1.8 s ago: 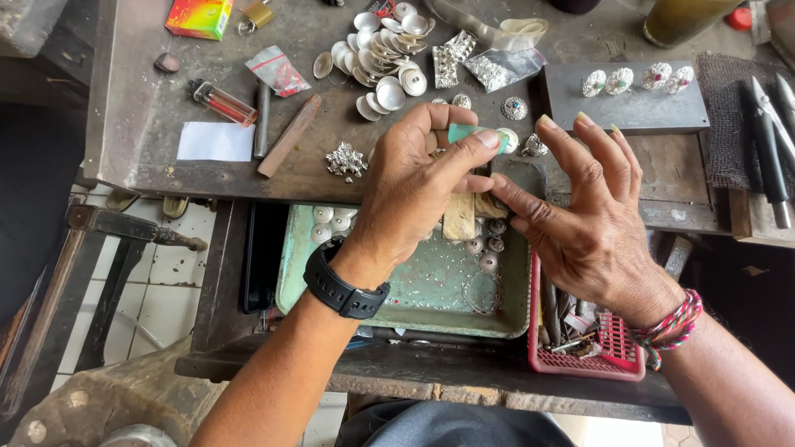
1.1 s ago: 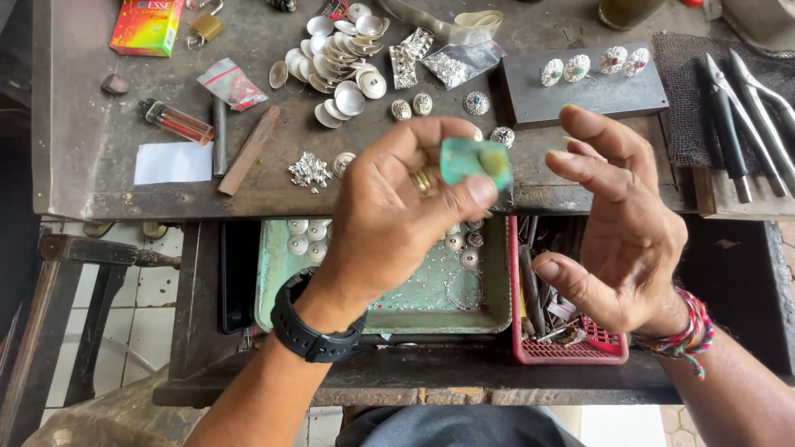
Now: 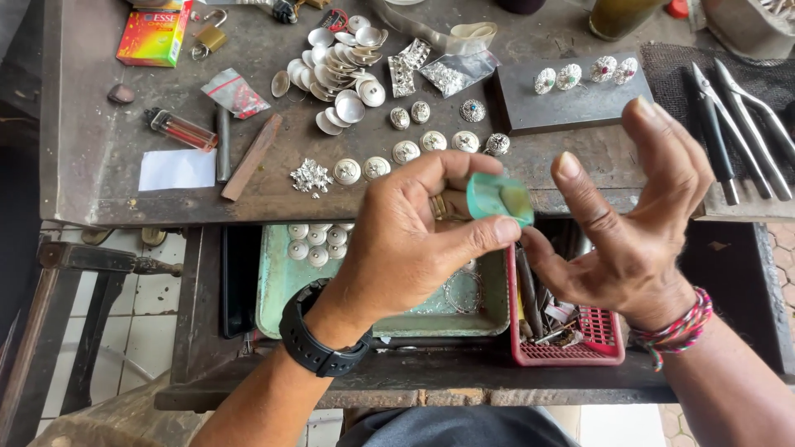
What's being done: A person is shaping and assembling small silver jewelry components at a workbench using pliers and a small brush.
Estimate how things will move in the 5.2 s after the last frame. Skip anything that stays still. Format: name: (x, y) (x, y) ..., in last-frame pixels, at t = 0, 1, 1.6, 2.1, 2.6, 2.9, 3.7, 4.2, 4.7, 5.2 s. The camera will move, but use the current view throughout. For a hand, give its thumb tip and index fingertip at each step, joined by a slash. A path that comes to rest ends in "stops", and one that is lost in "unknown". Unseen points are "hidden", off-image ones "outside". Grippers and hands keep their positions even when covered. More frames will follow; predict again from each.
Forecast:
small green plastic container: (499, 200) (497, 187) (501, 195) (502, 201) (514, 214) (492, 181) (507, 197) (546, 226) (610, 148) (622, 155)
left hand: (514, 230)/(502, 171) (511, 218)/(501, 162) (514, 225)/(498, 170) (515, 230)/(502, 173) (527, 248)/(515, 185) (499, 215)/(483, 159) (521, 233)/(504, 174) (555, 266)/(530, 205) (485, 222)/(467, 140) (490, 225)/(482, 151)
right hand: (526, 226)/(559, 160) (594, 281)/(563, 190) (551, 275)/(544, 196) (523, 232)/(528, 186) (532, 293)/(531, 192) (545, 261)/(539, 194) (584, 208)/(637, 123) (572, 258)/(592, 159) (624, 179)/(653, 98) (628, 182)/(654, 109)

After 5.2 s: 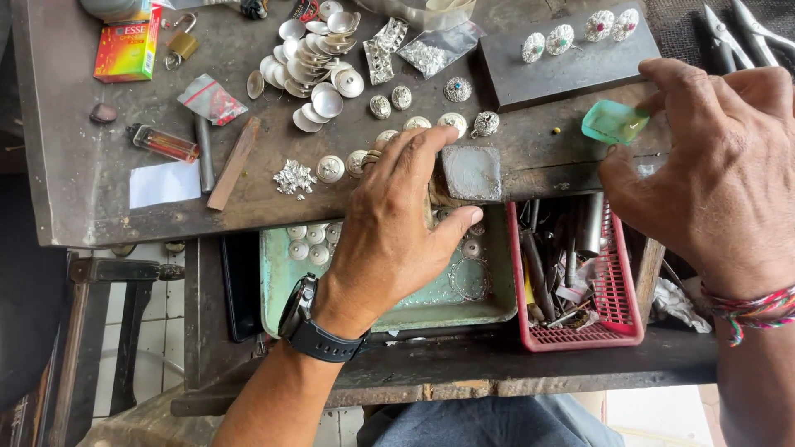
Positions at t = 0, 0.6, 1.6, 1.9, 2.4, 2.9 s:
small green plastic container: (614, 122) (601, 125) (594, 127) (596, 128) (564, 150) (527, 165)
square gray metal plate: (472, 173) (478, 173) (177, 9) (181, 56) (218, 40) (219, 48)
left hand: (471, 213)/(452, 135) (474, 206)/(464, 146) (194, 42)/(113, 12) (222, 60)/(163, 41) (233, 64)/(184, 40) (232, 68)/(196, 52)
right hand: (623, 152)/(646, 67) (632, 150)/(647, 71) (621, 159)/(631, 77) (622, 160)/(640, 76) (606, 178)/(615, 89) (582, 184)/(580, 103)

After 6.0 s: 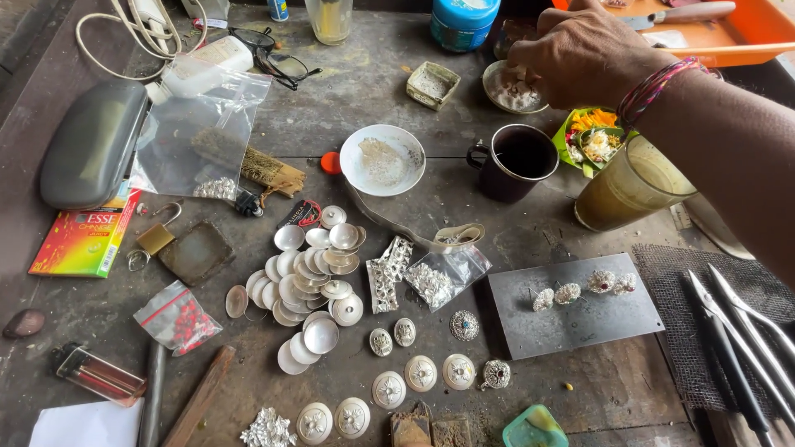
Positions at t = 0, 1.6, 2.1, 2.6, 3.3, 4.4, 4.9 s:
small green plastic container: (535, 430) (535, 430) (535, 430) (535, 430) (540, 446) outside outside

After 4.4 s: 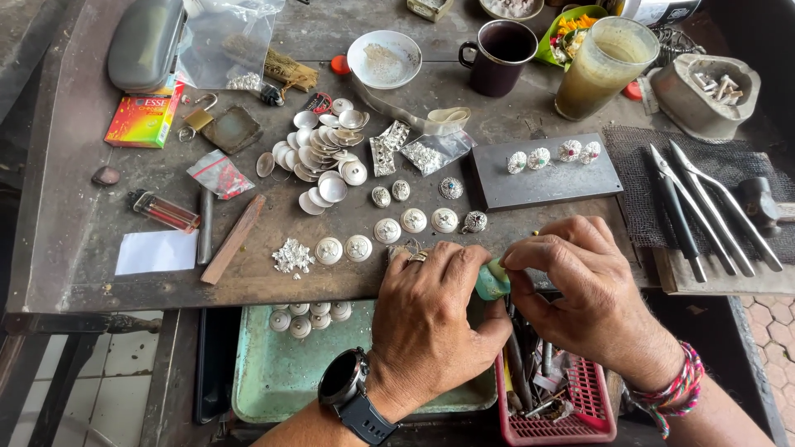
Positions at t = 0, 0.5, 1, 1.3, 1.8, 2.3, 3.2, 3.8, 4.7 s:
small green plastic container: (493, 279) (495, 279) (496, 278) (496, 278) (493, 280) (493, 277) (472, 270) (464, 271) (464, 271)
left hand: (499, 302)/(487, 264) (498, 300)/(485, 268) (498, 299)/(485, 268) (499, 300)/(486, 266) (501, 297)/(489, 262) (500, 300)/(486, 263) (470, 297)/(464, 252) (483, 305)/(457, 246) (419, 246)/(387, 204)
right hand: (514, 264)/(514, 267) (517, 265)/(519, 261) (515, 263)/(521, 257) (516, 264)/(522, 256) (517, 266)/(523, 257) (548, 256)/(565, 240) (593, 225)/(619, 219) (565, 253)/(582, 230) (575, 363)/(532, 319)

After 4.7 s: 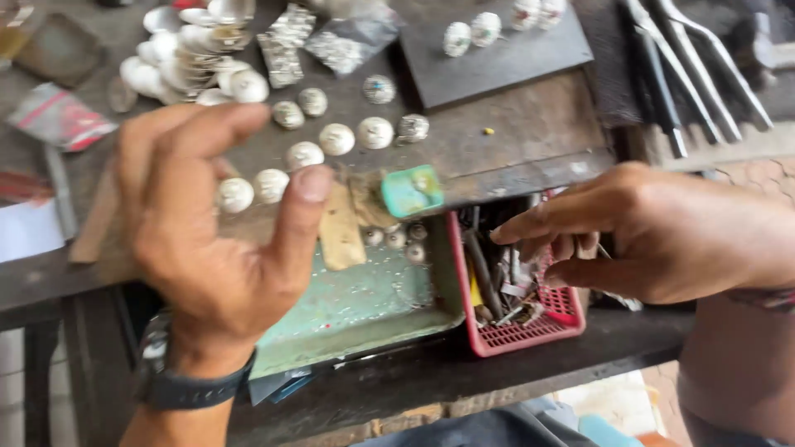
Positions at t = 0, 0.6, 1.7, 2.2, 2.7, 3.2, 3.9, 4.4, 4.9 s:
left hand: (312, 172)/(263, 117) (346, 180)/(286, 123) (470, 310)/(430, 320) (417, 358)/(386, 343) (325, 355)/(324, 352) (335, 333)/(342, 340) (317, 332)/(325, 342) (335, 324)/(341, 335) (423, 321)/(409, 306)
right hand: (545, 277)/(494, 235) (725, 330)/(697, 287) outside (772, 349)/(673, 293) (558, 289)/(578, 276) (555, 257)/(580, 266) (562, 251)/(593, 266) (566, 260)/(602, 270) (652, 224)/(681, 200)

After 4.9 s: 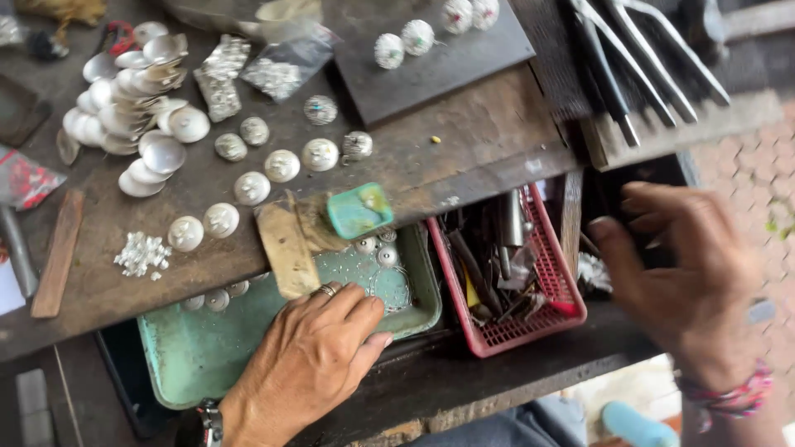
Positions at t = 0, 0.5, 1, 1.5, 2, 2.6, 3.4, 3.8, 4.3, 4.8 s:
left hand: (388, 341)/(370, 327) (527, 286)/(552, 275) (517, 280)/(506, 283) (484, 259)/(576, 242) (522, 297)/(544, 252) (534, 288)/(513, 275) (517, 273)/(511, 283) (522, 273)/(518, 283) (587, 260)/(583, 258) (489, 281)/(496, 291)
right hand: (607, 223)/(632, 197) (693, 227)/(710, 225) (707, 227)/(724, 222) (706, 228)/(721, 223) (700, 226)/(713, 222) (702, 226)/(713, 226) (689, 229)/(699, 227) (684, 230)/(694, 229) (695, 235)/(700, 232) (571, 304)/(581, 268)

